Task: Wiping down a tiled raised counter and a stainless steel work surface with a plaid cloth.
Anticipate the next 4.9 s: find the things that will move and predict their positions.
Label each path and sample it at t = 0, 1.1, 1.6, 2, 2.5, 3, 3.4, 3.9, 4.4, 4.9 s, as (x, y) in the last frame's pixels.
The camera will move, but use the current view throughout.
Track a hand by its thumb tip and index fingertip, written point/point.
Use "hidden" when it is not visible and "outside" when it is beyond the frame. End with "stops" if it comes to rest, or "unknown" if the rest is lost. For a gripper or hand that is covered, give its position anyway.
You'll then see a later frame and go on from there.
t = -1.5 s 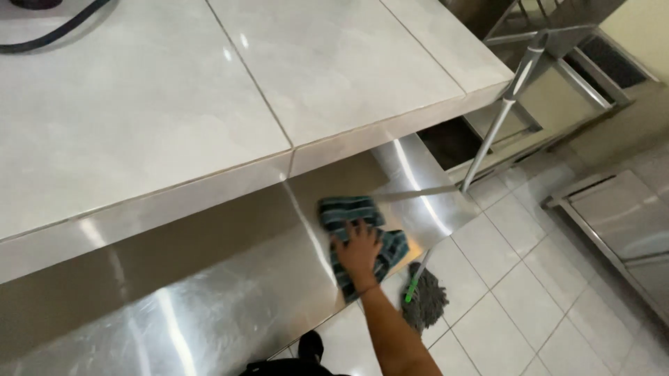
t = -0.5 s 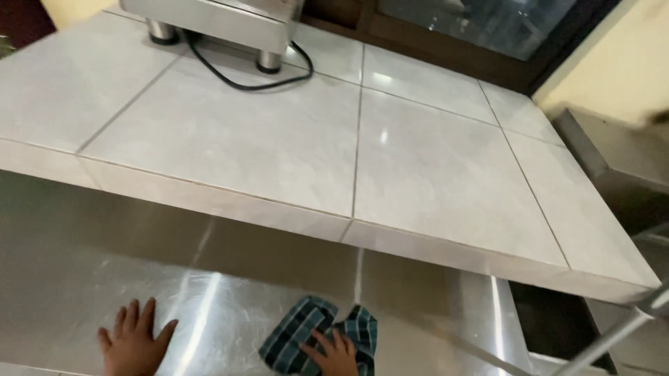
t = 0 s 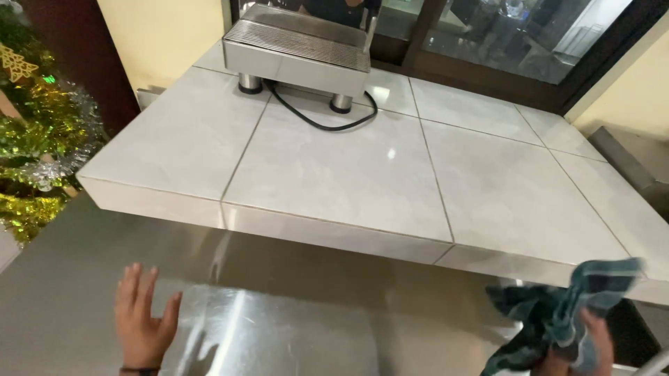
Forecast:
teal plaid cloth: hidden (297, 185) (367, 200) (527, 205) (456, 182) (594, 213) (421, 254) (328, 351) (503, 371) (496, 320)
left hand: (180, 295)/(157, 271) (153, 189)/(150, 176) unknown

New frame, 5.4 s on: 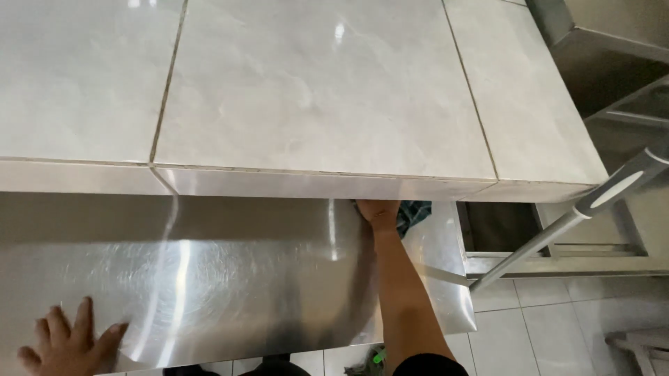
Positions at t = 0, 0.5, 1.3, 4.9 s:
teal plaid cloth: (410, 213) (401, 270) (252, 270) outside
left hand: (124, 335)/(91, 307) (118, 330)/(75, 293) (43, 331)/(13, 277) outside
right hand: (361, 186)/(379, 171) (372, 257)/(397, 245) (218, 276)/(238, 253) (135, 273)/(128, 256)

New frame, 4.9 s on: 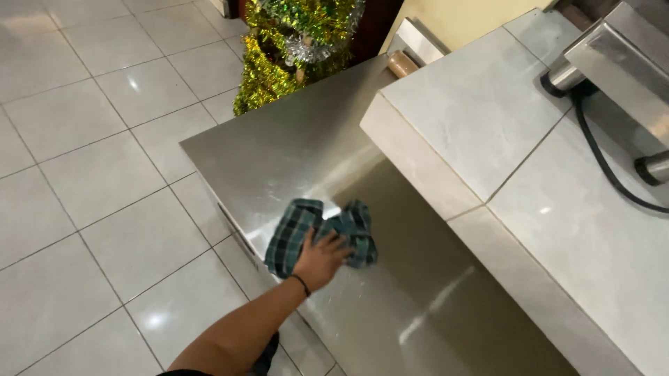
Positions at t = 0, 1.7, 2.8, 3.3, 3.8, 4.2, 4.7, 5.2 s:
teal plaid cloth: (319, 236) (236, 161) (368, 288) (408, 334) outside outside outside outside
left hand: (340, 259)/(349, 247) (268, 164)/(266, 144) (330, 325)/(354, 288) unknown
right hand: (405, 372)/(410, 354) outside (408, 358)/(441, 352) (382, 365)/(394, 338) outside outside outside outside

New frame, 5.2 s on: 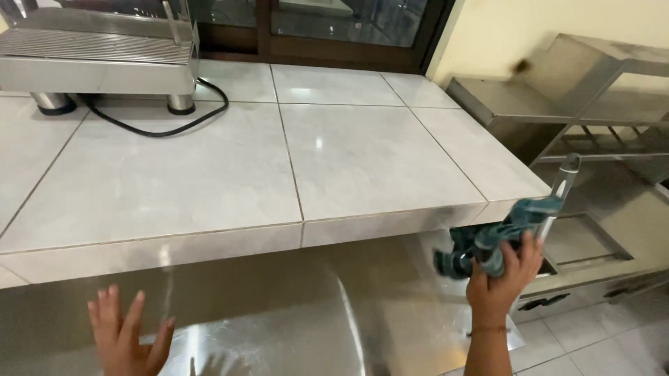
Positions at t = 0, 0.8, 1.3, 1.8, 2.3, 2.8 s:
teal plaid cloth: (495, 242) (357, 167) (401, 143) (343, 190) (403, 187) (58, 221)
left hand: (173, 320)/(137, 293) (194, 235)/(160, 213) (190, 256)/(166, 227) (207, 237)/(177, 219) (2, 261)/outside outside
right hand: (478, 253)/(497, 240) (337, 169)/(335, 150) (378, 143)/(378, 125) (312, 201)/(309, 170) (369, 179)/(391, 161) (4, 244)/(15, 207)

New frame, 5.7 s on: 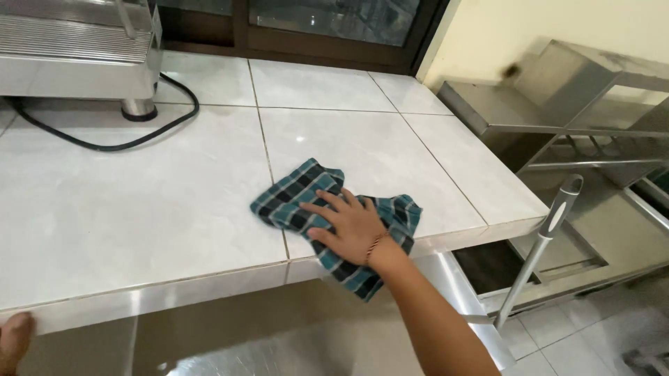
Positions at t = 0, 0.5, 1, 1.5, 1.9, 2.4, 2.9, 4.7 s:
teal plaid cloth: (337, 222) (425, 208) (427, 216) (250, 229) (211, 212) (11, 168) (51, 214) (445, 155)
right hand: (312, 230)/(309, 201) (395, 193)/(407, 178) (406, 213)/(418, 198) (218, 240)/(227, 205) (160, 213)/(184, 176) outside (6, 235)/(17, 194) (410, 134)/(425, 127)

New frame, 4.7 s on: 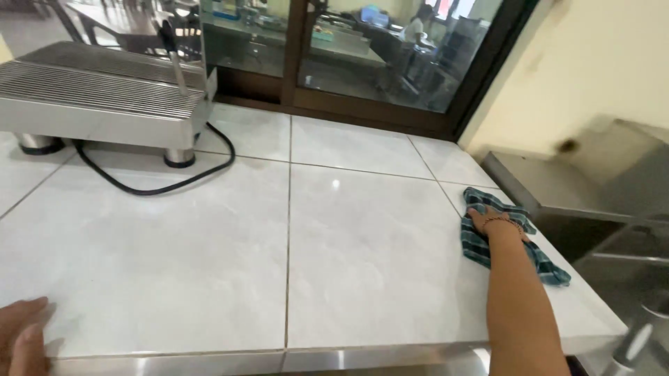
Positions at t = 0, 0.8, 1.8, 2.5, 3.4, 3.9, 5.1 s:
teal plaid cloth: (504, 235) (504, 257) (297, 300) (510, 295) (371, 243) outside outside
left hand: (33, 321)/(37, 303) (36, 321)/(49, 314) (81, 307)/(66, 300) outside outside outside outside/(21, 282)
right hand: (462, 205)/(480, 199) (466, 234)/(487, 225) (270, 309)/(292, 291) (482, 265)/(504, 260) (328, 236)/(343, 208) (43, 280)/(84, 256) outside/(192, 345)

